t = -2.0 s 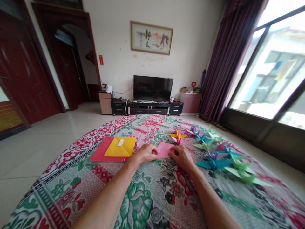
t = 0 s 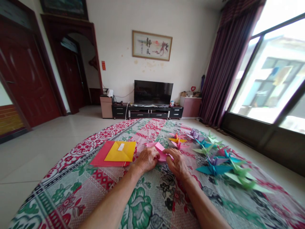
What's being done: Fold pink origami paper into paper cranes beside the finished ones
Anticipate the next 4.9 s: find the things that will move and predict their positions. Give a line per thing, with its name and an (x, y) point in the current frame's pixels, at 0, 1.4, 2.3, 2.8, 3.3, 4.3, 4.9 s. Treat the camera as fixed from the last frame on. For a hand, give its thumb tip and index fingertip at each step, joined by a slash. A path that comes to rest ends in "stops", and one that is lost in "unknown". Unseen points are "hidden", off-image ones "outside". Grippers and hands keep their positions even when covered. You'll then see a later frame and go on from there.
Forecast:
left hand: (155, 159)/(160, 159) (145, 153)/(153, 147) (149, 152)/(156, 152) (150, 150)/(156, 149) (147, 150)/(155, 144) (149, 156)/(157, 151) (152, 153)/(155, 149)
right hand: (169, 156)/(162, 154) (167, 160)/(166, 153) (173, 160)/(169, 154) (168, 162)/(162, 161) (158, 163)/(161, 158) (166, 162)/(164, 157) (170, 163)/(164, 164)

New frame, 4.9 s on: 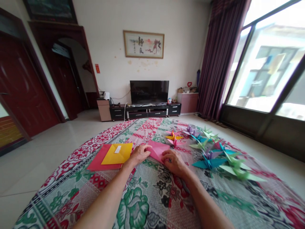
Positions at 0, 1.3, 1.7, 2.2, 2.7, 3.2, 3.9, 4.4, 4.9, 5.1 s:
left hand: (148, 152)/(152, 148) (155, 153)/(155, 154) (152, 152)/(152, 146) (148, 148)/(153, 144) (147, 148)/(150, 147) (152, 153)/(152, 151) (155, 156)/(152, 148) (154, 155)/(151, 147) unknown
right hand: (167, 161)/(161, 162) (166, 161)/(161, 162) (162, 162)/(157, 164) (169, 159)/(162, 159) (162, 161)/(157, 165) (165, 163)/(158, 165) (170, 168)/(161, 173) (169, 168)/(160, 172) (162, 159)/(157, 161) (164, 161)/(157, 162)

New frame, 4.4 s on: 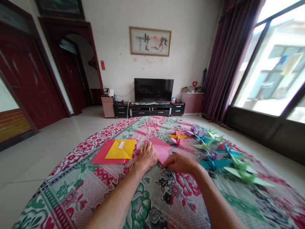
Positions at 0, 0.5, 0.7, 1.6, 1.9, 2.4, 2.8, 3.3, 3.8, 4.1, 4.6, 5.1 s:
right hand: (171, 167)/(162, 170) (164, 157)/(160, 158) (166, 159)/(159, 160) (169, 163)/(159, 162) (169, 162)/(159, 162) (168, 163)/(158, 162) (168, 164)/(157, 162) (167, 164)/(156, 164) (164, 161)/(157, 162) (160, 159)/(155, 159) (159, 160)/(153, 159) (159, 160)/(153, 159)

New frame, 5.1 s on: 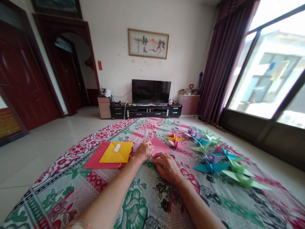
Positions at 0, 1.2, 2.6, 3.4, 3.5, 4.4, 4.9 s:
left hand: (154, 147)/(153, 152) (156, 155)/(155, 148) (155, 164)/(154, 146) (151, 146)/(150, 145) (149, 144)/(148, 142) (153, 153)/(156, 151) (150, 154)/(154, 150)
right hand: (156, 164)/(150, 162) (165, 164)/(153, 161) (164, 163)/(152, 161) (164, 165)/(152, 163) (164, 165)/(152, 164) (175, 158)/(169, 148) (170, 156)/(166, 155)

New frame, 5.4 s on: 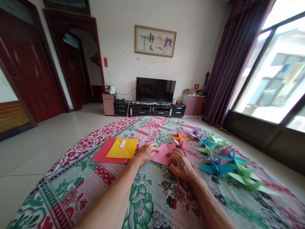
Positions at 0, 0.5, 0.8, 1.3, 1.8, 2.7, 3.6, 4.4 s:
left hand: (155, 152)/(160, 153) (154, 154)/(159, 155) (156, 153)/(159, 156) (157, 154)/(156, 158) (159, 153)/(156, 158) (159, 153)/(156, 156) (154, 152)/(148, 157) (145, 158)/(145, 160)
right hand: (173, 165)/(169, 165) (174, 160)/(169, 158) (173, 155)/(171, 157) (173, 152)/(172, 147) (172, 153)/(171, 148) (172, 153)/(170, 149) (170, 153)/(165, 151) (170, 153)/(165, 151)

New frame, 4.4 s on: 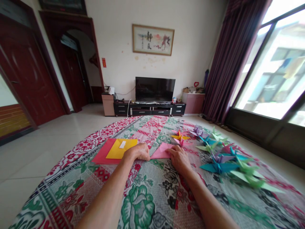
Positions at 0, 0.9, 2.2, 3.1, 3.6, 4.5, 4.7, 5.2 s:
left hand: (145, 158)/(145, 160) (158, 156)/(160, 151) (159, 154)/(163, 153) (154, 152)/(158, 150) (160, 157)/(158, 151) (154, 159)/(155, 152) (153, 161)/(156, 153) (150, 159)/(156, 155)
right hand: (170, 153)/(165, 150) (171, 152)/(166, 150) (167, 153)/(164, 153) (163, 152)/(161, 151) (162, 154)/(161, 150) (176, 154)/(171, 151) (177, 154)/(172, 151) (174, 155)/(172, 154)

